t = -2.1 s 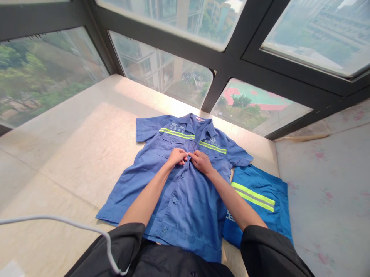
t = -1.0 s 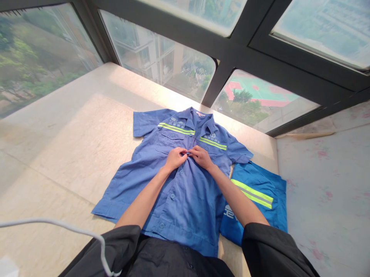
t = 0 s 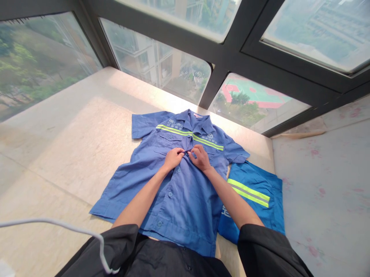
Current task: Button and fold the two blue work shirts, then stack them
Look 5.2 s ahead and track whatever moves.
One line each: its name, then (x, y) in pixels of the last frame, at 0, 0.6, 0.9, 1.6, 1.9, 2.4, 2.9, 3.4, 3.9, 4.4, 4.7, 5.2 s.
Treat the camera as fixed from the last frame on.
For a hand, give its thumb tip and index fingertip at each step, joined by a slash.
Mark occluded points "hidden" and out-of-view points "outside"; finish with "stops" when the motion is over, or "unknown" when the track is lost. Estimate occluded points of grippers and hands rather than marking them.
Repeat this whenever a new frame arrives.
blue short-sleeved button-up work shirt: (177, 174) (177, 173) (176, 174) (174, 178) (176, 177) (177, 175) (178, 169) (179, 167) (180, 164) stops
left hand: (183, 153)/(186, 153) (184, 152)/(185, 153) (181, 152)/(181, 155) (181, 179)/(179, 163) (183, 181)/(179, 164) (182, 139)/(182, 137) (183, 135)/(184, 136) (186, 139)/(186, 139) (188, 137)/(189, 137) stops
right hand: (189, 153)/(189, 153) (186, 154)/(186, 157) (187, 153)/(187, 157) (193, 161)/(194, 152) (195, 162)/(195, 151) (196, 150)/(193, 142) (191, 138)/(184, 132) (192, 140)/(189, 140) stops

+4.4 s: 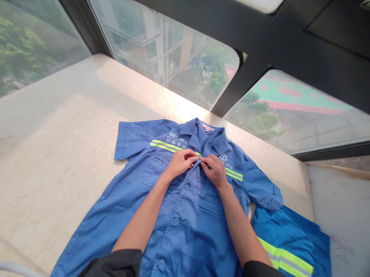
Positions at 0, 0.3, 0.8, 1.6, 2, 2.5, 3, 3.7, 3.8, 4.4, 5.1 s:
left hand: (198, 159)/(198, 159) (197, 158)/(197, 158) (198, 157)/(196, 157) (198, 157)/(198, 157) (198, 157)/(198, 157) (196, 158)/(199, 157) (196, 158)/(198, 156) (192, 164)/(200, 160) (192, 164)/(200, 161) (199, 162)/(200, 159) (195, 161)/(197, 160)
right hand: (202, 161)/(199, 161) (201, 161)/(199, 162) (203, 163)/(199, 162) (203, 162)/(204, 168) (201, 161)/(201, 162) (200, 162)/(197, 157) (199, 162)/(195, 156) (203, 160)/(195, 158) (203, 160)/(195, 158) (201, 160)/(197, 159) (200, 162)/(202, 167)

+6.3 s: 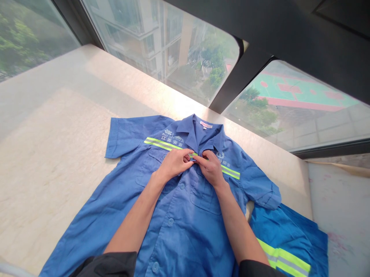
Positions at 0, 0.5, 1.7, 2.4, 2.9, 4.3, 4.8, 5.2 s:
left hand: (191, 162)/(195, 154) (188, 163)/(194, 158) (189, 161)/(192, 159) (187, 161)/(190, 161) (187, 159)/(191, 156) (188, 159)/(193, 151) stops

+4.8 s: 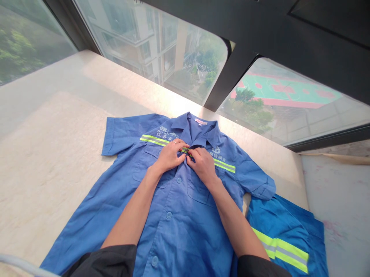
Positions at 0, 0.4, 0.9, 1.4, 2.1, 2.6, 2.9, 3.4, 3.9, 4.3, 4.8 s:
blue short-sleeved button-up work shirt: (174, 197) (174, 198) (174, 198) (175, 195) (175, 190) (171, 191) (169, 197) (156, 201) (148, 211) (150, 204) (144, 205)
left hand: (183, 154)/(189, 147) (183, 153)/(189, 148) (184, 151)/(188, 146) (188, 148)/(189, 138) (191, 149)/(188, 136) (180, 137)/(181, 130) (173, 164)/(171, 146) (155, 212)/(158, 185) (161, 212)/(144, 202) (211, 191)/(211, 171) (198, 180)/(199, 160)
right hand: (188, 156)/(188, 154) (190, 155)/(189, 154) (191, 154)/(189, 154) (193, 151)/(194, 142) (195, 146)/(202, 137) (195, 148)/(200, 138) (218, 161)/(221, 147) (218, 191)/(222, 171) (229, 187)/(228, 173) (237, 172)/(242, 168) (242, 162)/(247, 165)

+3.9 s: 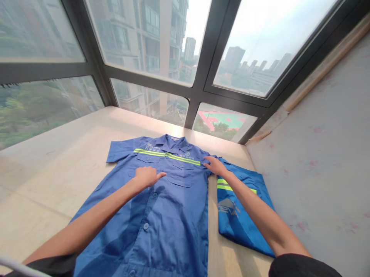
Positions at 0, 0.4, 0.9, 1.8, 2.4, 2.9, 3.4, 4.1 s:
blue short-sleeved button-up work shirt: (155, 194) (156, 191) (152, 189) (158, 189) (159, 191) (163, 190) (166, 184) (164, 183)
left hand: (166, 173)/(154, 176) (194, 167)/(193, 158) (186, 164)/(185, 154) (189, 161)/(189, 158) (192, 165)/(192, 158) (146, 154)/(142, 144) (128, 150)/(121, 152) (151, 159)/(148, 158)
right hand: (205, 163)/(203, 158) (210, 158)/(213, 156) (209, 149)/(213, 151) (192, 151)/(190, 147) (191, 168)/(195, 159) (194, 169)/(197, 161) (146, 161)/(147, 152) unknown

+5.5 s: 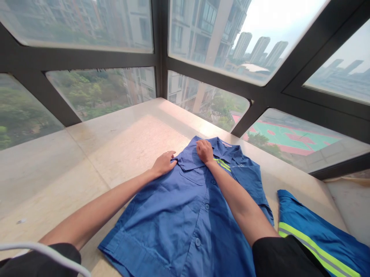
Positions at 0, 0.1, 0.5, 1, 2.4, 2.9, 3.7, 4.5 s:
blue short-sleeved button-up work shirt: (207, 196) (207, 198) (206, 196) (207, 195) (207, 193) (208, 193) (207, 196) (204, 209)
left hand: (175, 161)/(177, 155) (175, 160)/(175, 157) (172, 157)/(171, 158) (179, 146)/(177, 150) (190, 148)/(184, 149) (183, 154)/(177, 154) (182, 164)/(183, 153) (198, 178)/(201, 162)
right hand: (198, 145)/(195, 144) (196, 147)/(194, 146) (199, 153)/(199, 148) (200, 155)/(198, 151) (205, 156)/(202, 148) (205, 157)/(202, 149) (200, 156)/(196, 152) (222, 187)/(225, 171)

